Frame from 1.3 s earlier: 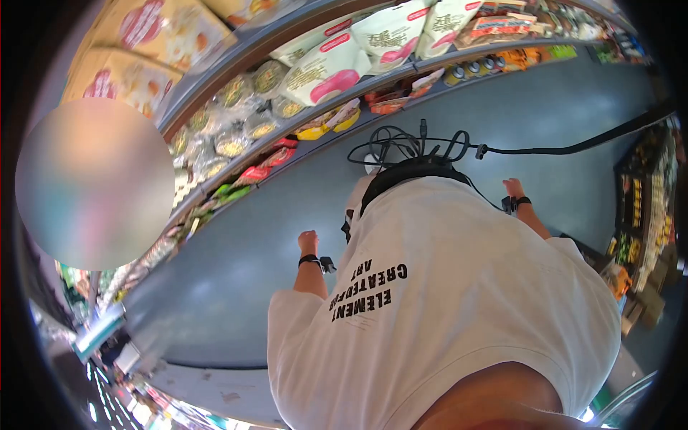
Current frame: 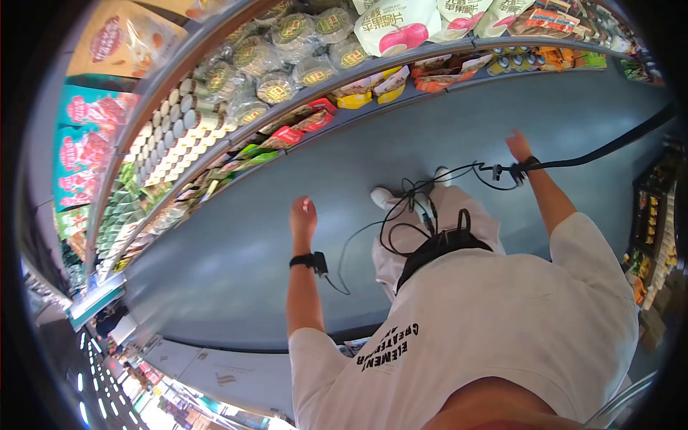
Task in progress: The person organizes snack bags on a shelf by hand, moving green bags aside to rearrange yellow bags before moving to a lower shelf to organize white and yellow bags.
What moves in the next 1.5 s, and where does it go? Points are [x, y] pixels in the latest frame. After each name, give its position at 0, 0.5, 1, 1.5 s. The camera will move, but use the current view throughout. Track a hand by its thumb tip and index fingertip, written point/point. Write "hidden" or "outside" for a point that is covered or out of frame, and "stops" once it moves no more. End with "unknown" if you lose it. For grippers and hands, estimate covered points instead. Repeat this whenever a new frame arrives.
left hand: [308, 203]/[309, 199] [345, 130]/[343, 119] [357, 97]/[356, 83] [358, 87]/[354, 84]
right hand: [505, 138]/[508, 131] [414, 102]/[415, 94] [396, 88]/[395, 75] [401, 91]/[400, 77]

